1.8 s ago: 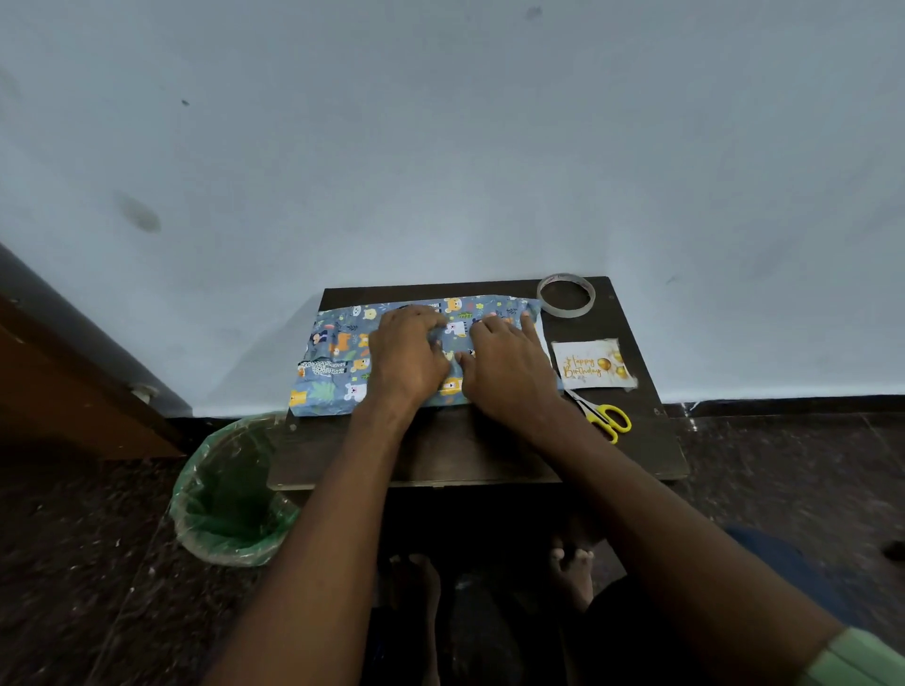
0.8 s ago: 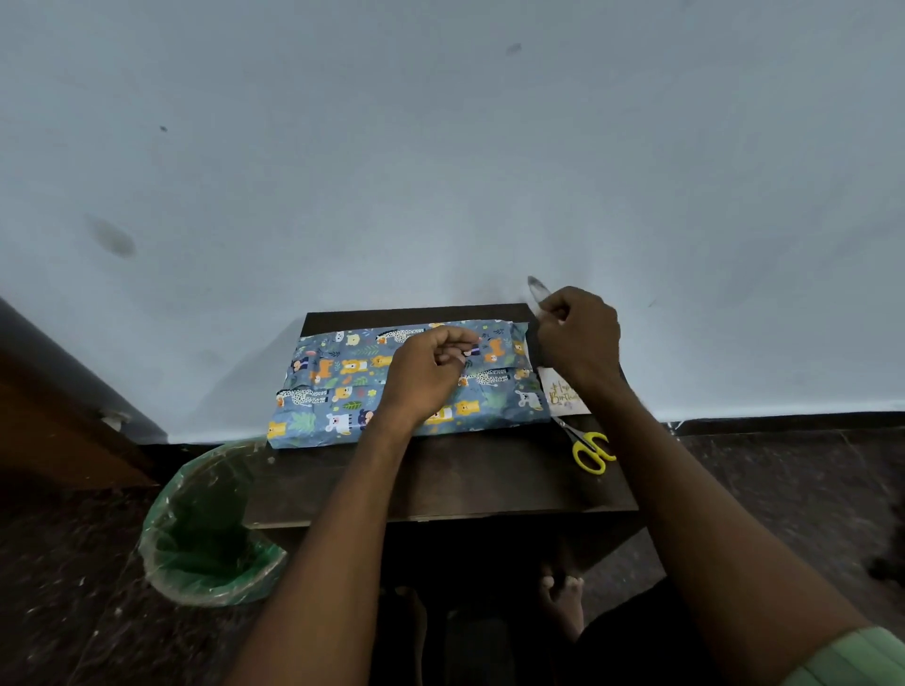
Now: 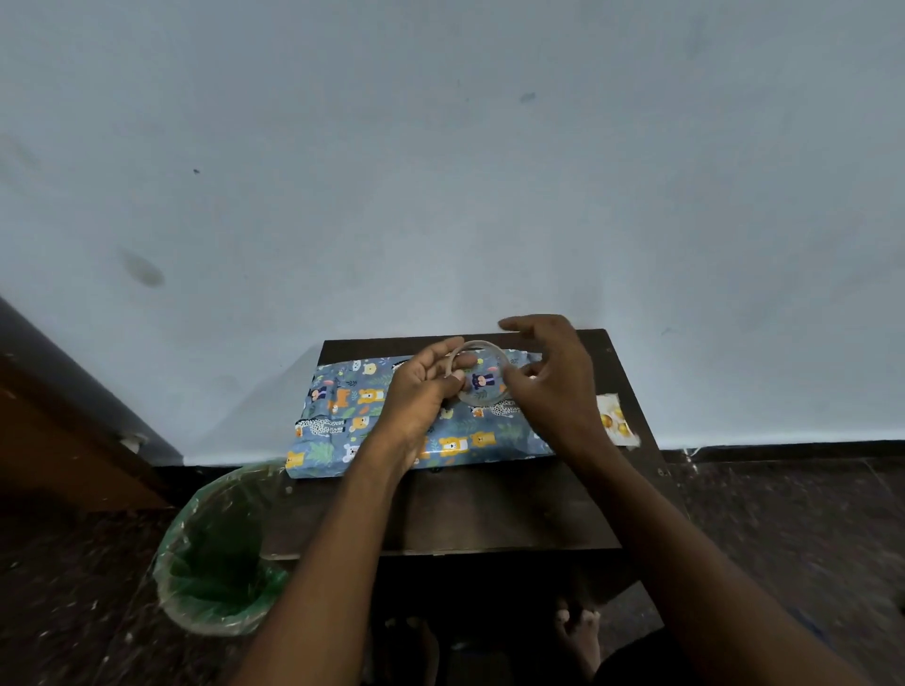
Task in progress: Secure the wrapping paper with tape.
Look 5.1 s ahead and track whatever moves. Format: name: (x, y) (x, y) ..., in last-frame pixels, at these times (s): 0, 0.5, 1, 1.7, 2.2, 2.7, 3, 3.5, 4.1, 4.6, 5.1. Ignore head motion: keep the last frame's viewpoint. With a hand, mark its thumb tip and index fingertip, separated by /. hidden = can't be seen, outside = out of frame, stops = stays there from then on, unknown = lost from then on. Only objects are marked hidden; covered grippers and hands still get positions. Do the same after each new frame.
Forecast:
roll of clear tape: (478, 373) (467, 364) (484, 371) (459, 359) (466, 352) (491, 332) (485, 336) (495, 340) (459, 369) (488, 407) (484, 410)
left hand: (459, 381)/(463, 347) (444, 370)/(462, 352) (457, 340)/(477, 385) (419, 342)/(425, 375) (427, 341)/(442, 350) (462, 349)/(467, 347) (457, 349)/(465, 348) (447, 350)/(458, 353) (432, 347)/(436, 351) (446, 346)/(450, 350) (441, 342)/(446, 347)
right hand: (512, 367)/(505, 328) (496, 357)/(489, 334) (485, 361)/(497, 330) (486, 361)/(488, 347) (476, 359)/(482, 353) (482, 359)/(493, 352) (474, 364)/(488, 357) (478, 363)/(486, 364) (449, 369)/(460, 346) (474, 367)/(467, 388) (470, 364)/(468, 385)

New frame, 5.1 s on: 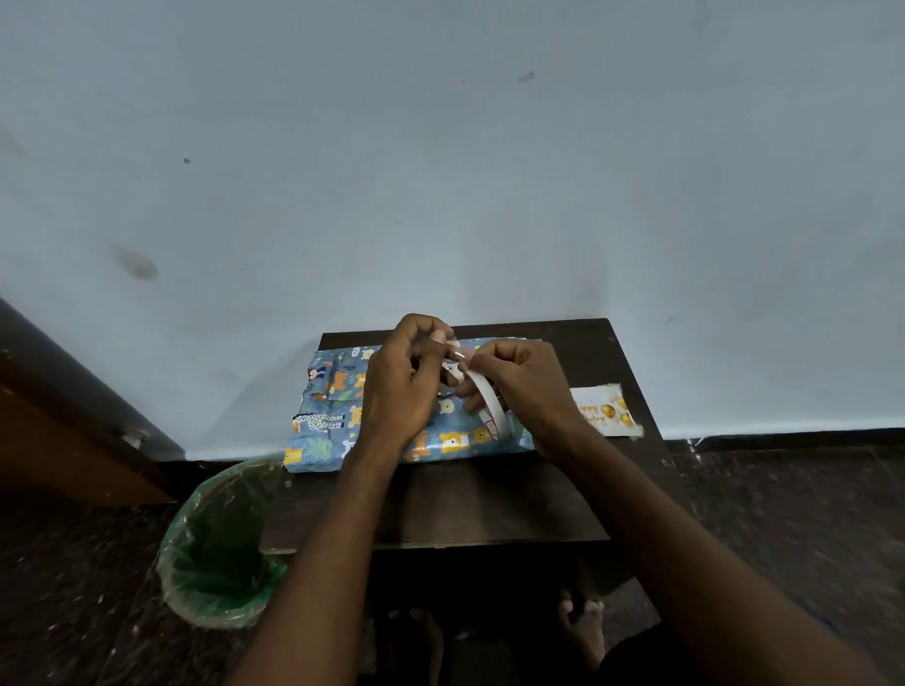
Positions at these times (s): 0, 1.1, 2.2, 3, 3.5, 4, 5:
roll of clear tape: (484, 402) (488, 401) (513, 417) (511, 423) (525, 427) (535, 431) (508, 434)
yellow-handled scissors: (621, 477) (621, 477) (621, 477) (621, 477) (621, 477) (611, 482) (583, 440)
small birthday card: (605, 410) (605, 410) (605, 410) (605, 410) (605, 410) (605, 410) (552, 408)
left hand: (439, 333)/(445, 338) (463, 346)/(474, 348) (511, 345)/(522, 356) (503, 345)/(517, 351) (526, 377)/(522, 354) (540, 382)/(534, 358) (514, 378)/(512, 357)
right hand: (469, 355)/(468, 376) (475, 339)/(471, 367) (543, 406)/(543, 374) (533, 401)/(517, 398) (548, 412)/(538, 397) (618, 460)/(615, 432) (584, 429)/(555, 418)

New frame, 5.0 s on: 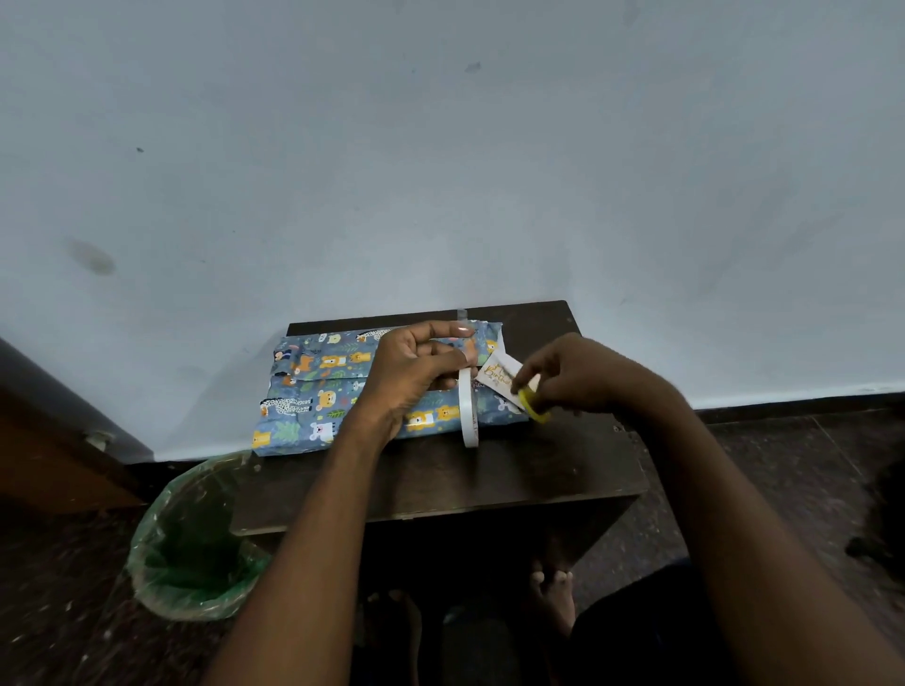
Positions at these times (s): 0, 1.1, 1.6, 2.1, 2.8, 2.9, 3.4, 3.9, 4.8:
roll of clear tape: (468, 407) (466, 407) (470, 411) (464, 409) (449, 420) (450, 420) (451, 421) (453, 421) (451, 389)
yellow-handled scissors: (527, 400) (506, 332) (527, 328) (499, 337) (488, 366) (488, 367) (491, 362) (492, 351) (477, 351)
small birthday card: (503, 376) (520, 388) (560, 407) stops
left hand: (472, 354)/(470, 334) (467, 358)/(465, 337) (471, 362)/(471, 341) (463, 361)/(464, 341) (460, 365)/(462, 346) (459, 367)/(463, 349) (460, 368)/(462, 349) (455, 370)/(460, 353) (455, 339)/(460, 318)
right hand: (539, 400)/(513, 391) (510, 343)/(501, 329) (534, 355)/(525, 333) (503, 350)/(491, 332) (497, 385)/(479, 355) (495, 385)/(479, 354) (499, 376)/(482, 348) (504, 365)/(486, 341) (495, 367)/(484, 351)

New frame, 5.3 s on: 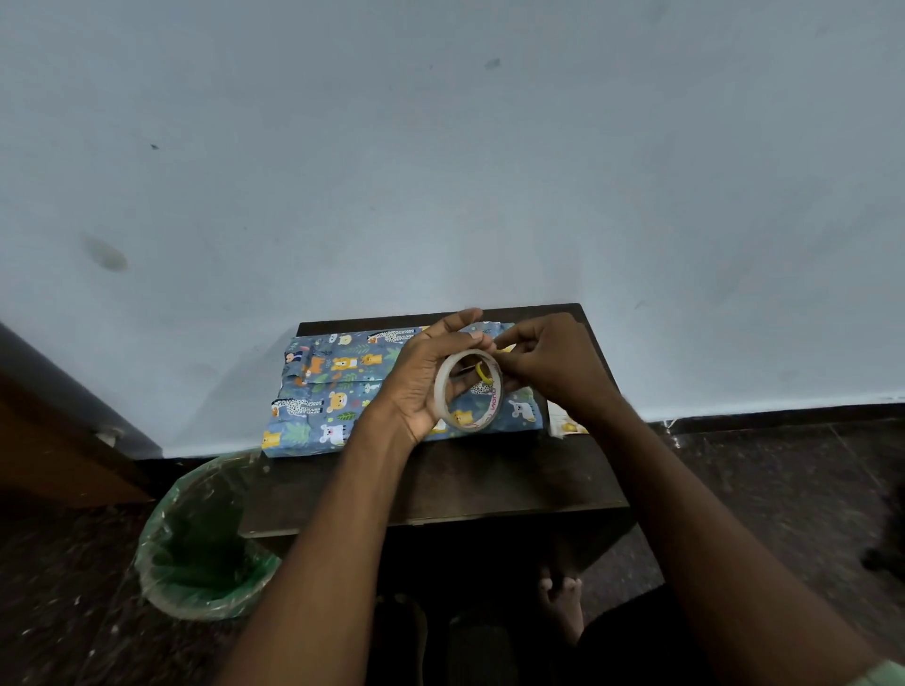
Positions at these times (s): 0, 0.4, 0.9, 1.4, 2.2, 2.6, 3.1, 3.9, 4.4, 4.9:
roll of clear tape: (468, 390) (465, 396) (475, 411) (487, 410) (570, 375) (579, 370) (572, 368) (553, 374) (480, 374) (453, 388)
yellow-handled scissors: (485, 365) (482, 368) (512, 381) (515, 385) (583, 356) (590, 350) (584, 349) (570, 351) (501, 345) (487, 338)
left hand: (481, 341)/(484, 318) (487, 346)/(486, 324) (501, 368)/(507, 349) (514, 368)/(517, 350) (592, 338)/(589, 319) (596, 332)/(594, 314) (586, 328)/(586, 312) (569, 328)/(570, 309) (488, 321)/(489, 297) (454, 349)/(456, 325)
right hand: (487, 356)/(497, 353) (496, 355)/(492, 362) (497, 340)/(501, 332) (502, 327)/(502, 330) (595, 318)/(595, 319) (588, 323)/(588, 324) (590, 325)/(590, 331) (600, 330)/(603, 317) (506, 334)/(508, 338) (495, 349)/(484, 343)

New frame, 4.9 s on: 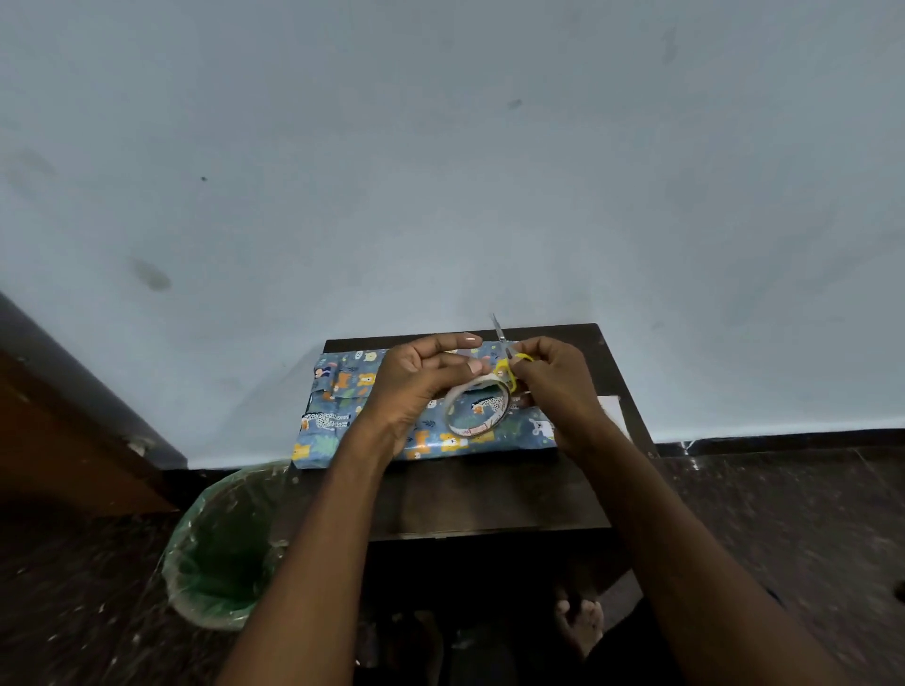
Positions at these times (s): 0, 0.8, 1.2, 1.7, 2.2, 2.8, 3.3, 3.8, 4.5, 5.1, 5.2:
roll of clear tape: (477, 405) (468, 392) (471, 388) (471, 381) (477, 381) (462, 385) (463, 387) (464, 389) (466, 387) (525, 386) (530, 386)
yellow-handled scissors: (508, 356) (484, 377) (498, 347) (483, 357) (483, 348) (494, 354) (494, 365) (495, 359) (501, 363) (556, 380) (560, 384)
left hand: (478, 367)/(479, 344) (472, 357)/(464, 328) (488, 369)/(468, 322) (489, 366)/(463, 317) (490, 366)/(470, 315) (451, 357)/(458, 320) (455, 358)/(463, 321) (458, 359)/(469, 321) (457, 358)/(461, 304) (513, 361)/(509, 301) (520, 360)/(518, 301)
right hand: (516, 367)/(505, 362) (491, 388)/(483, 373) (497, 359)/(502, 347) (492, 369)/(503, 357) (487, 371)/(478, 360) (505, 369)/(494, 347) (501, 382)/(494, 356) (501, 375)/(495, 348) (506, 383)/(500, 352) (566, 395)/(581, 393) (561, 388)/(580, 395)

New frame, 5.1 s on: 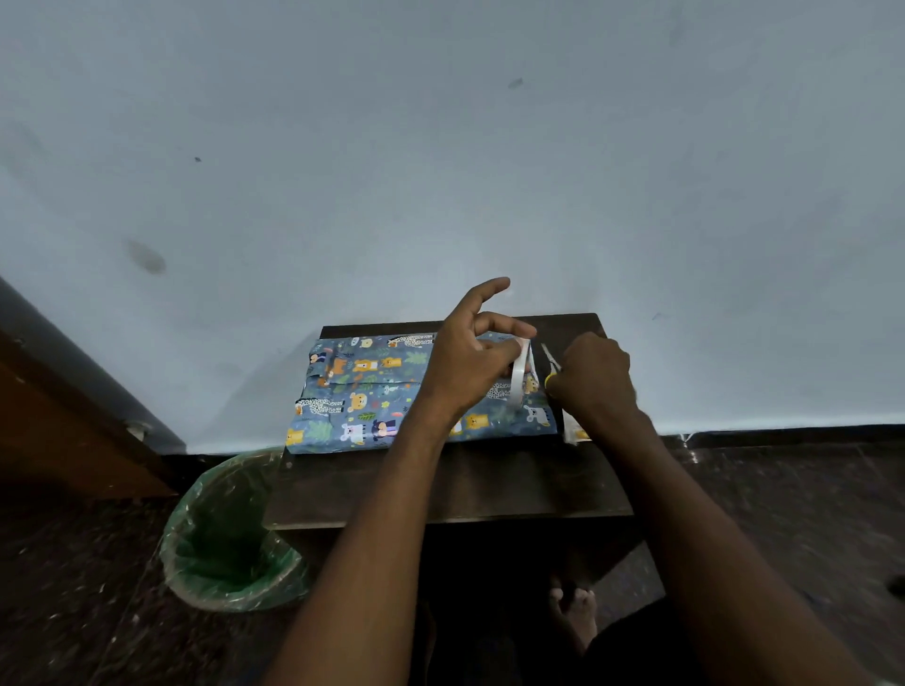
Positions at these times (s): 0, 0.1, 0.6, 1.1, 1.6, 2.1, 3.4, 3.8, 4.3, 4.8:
roll of clear tape: (519, 373) (525, 373) (514, 370) (520, 373) (580, 406) (568, 414) stops
yellow-handled scissors: (552, 368) (556, 372) (556, 393) stops
left hand: (509, 349)/(506, 288) (516, 347)/(515, 287) (520, 328)/(497, 287) (511, 337)/(478, 314) (469, 361)/(462, 310) (460, 407)/(433, 321) (413, 401)/(403, 312) (410, 394)/(405, 317) (408, 395)/(404, 317) (404, 396)/(417, 314)
right hand: (562, 384)/(577, 382) (557, 377)/(577, 384) (525, 359)/(512, 349) (536, 346)/(518, 342) (578, 379)/(565, 379) (554, 376)/(550, 371) (434, 455)/(428, 416) (435, 437)/(430, 413) (420, 431)/(430, 401) (414, 434)/(422, 371)

